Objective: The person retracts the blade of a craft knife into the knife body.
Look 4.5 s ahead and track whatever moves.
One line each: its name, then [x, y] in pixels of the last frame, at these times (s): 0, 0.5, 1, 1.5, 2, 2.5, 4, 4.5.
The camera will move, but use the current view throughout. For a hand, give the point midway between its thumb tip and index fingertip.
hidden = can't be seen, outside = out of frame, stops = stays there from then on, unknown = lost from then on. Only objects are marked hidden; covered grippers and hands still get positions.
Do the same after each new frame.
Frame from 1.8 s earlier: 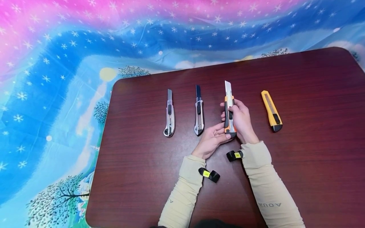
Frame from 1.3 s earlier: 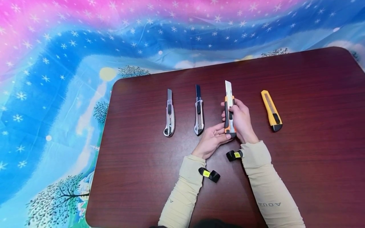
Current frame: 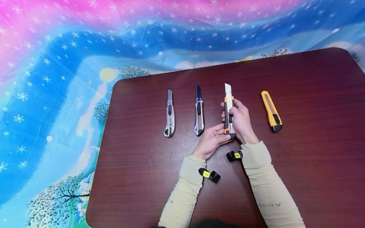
orange and black craft knife: [229, 114] [229, 114] [229, 114] [229, 114] [229, 114] [227, 112] [224, 110] [222, 111]
left hand: [233, 131] [233, 130] [232, 130] [232, 130] [232, 130] [230, 128] [225, 123] [224, 123]
right hand: [231, 105] [230, 105] [229, 106] [230, 106] [229, 107] [228, 104] [225, 106] [223, 107]

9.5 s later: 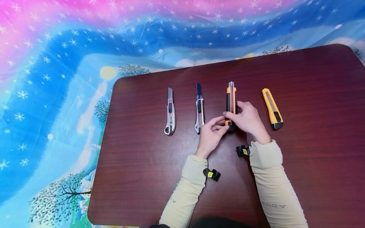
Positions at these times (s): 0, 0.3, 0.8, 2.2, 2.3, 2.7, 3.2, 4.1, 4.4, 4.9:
orange and black craft knife: [231, 106] [235, 109] [241, 110] [237, 112] stops
left hand: [228, 121] [211, 117] [204, 120] [202, 122] [202, 122] [201, 122] [203, 121] [209, 122] [213, 126] [213, 125]
right hand: [231, 109] [239, 109] [245, 111] [240, 104] [237, 101] [213, 105] [207, 109] [208, 105] [206, 107] [205, 104]

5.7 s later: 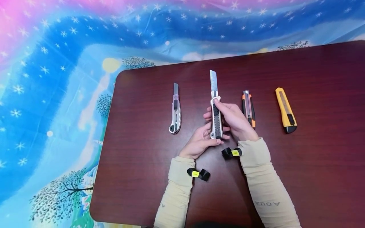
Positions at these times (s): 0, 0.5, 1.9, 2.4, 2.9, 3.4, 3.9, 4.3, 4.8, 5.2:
left hand: [226, 132] [225, 130] [221, 122] stops

